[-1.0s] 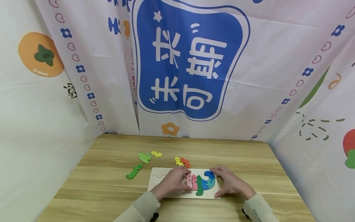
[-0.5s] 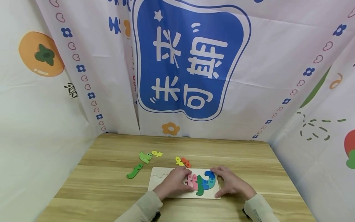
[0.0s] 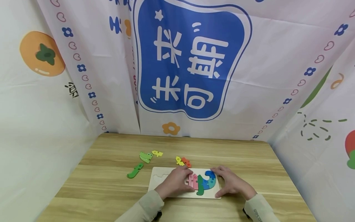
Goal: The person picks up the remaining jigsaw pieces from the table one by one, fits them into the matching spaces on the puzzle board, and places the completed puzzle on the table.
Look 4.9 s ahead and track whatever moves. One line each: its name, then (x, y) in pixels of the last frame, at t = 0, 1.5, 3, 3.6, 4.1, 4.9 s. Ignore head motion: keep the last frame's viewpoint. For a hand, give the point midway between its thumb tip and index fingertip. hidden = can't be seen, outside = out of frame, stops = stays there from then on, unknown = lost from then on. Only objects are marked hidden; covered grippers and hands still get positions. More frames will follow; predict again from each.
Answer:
orange puzzle piece: (186, 162) (186, 162) (178, 158) (173, 158) (172, 158) (169, 156)
left hand: (190, 182) (185, 174) (172, 159) (169, 159) (168, 158) (167, 155)

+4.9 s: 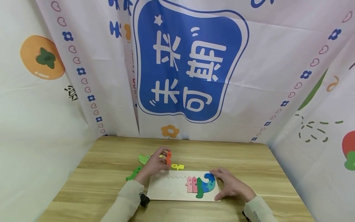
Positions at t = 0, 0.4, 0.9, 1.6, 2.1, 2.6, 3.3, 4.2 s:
orange puzzle piece: (169, 158) (171, 160) (170, 162) (173, 166) (177, 173) (183, 184) stops
left hand: (166, 158) (168, 160) (168, 162) (171, 165) (175, 174) (181, 184) stops

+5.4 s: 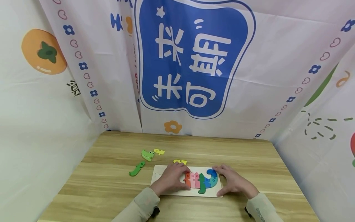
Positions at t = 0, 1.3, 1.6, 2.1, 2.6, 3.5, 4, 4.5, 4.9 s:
long yellow puzzle piece: (180, 162) (180, 162) (180, 162) (180, 162) (178, 161) (174, 157) (171, 158) (171, 154) (167, 154)
left hand: (186, 181) (170, 162) (170, 160) (172, 161) (171, 161) (168, 151) (168, 153) (166, 152) (164, 151)

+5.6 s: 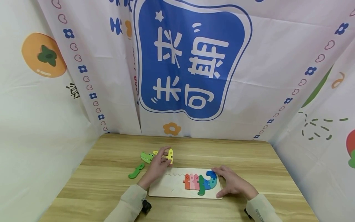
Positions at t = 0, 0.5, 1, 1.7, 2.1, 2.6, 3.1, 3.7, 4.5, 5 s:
long yellow puzzle piece: (170, 156) (171, 156) (171, 158) (172, 162) (173, 161) (173, 163) (174, 163) (174, 164) (179, 175) (181, 178)
left hand: (167, 154) (168, 156) (169, 158) (170, 162) (171, 161) (171, 163) (171, 163) (171, 164) (177, 175) (179, 178)

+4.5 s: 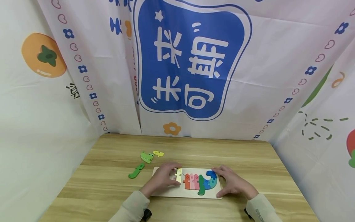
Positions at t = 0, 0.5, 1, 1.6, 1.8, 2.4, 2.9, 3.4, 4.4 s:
long yellow puzzle piece: (179, 175) (181, 178) (182, 180) stops
left hand: (177, 175) (179, 178) (180, 180) (181, 181) (181, 181) (180, 181) (179, 180) (179, 180) (161, 162)

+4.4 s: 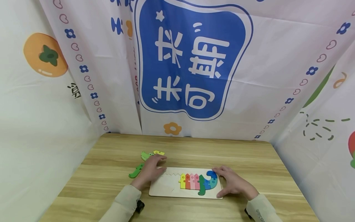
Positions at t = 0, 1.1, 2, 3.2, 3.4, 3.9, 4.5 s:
green leg-shaped puzzle piece: (136, 171) (136, 171) (136, 171) (138, 174) (141, 173) (140, 170) (148, 166)
left hand: (161, 162) (157, 156) (144, 158) (136, 169) (138, 165) (134, 158) (142, 160)

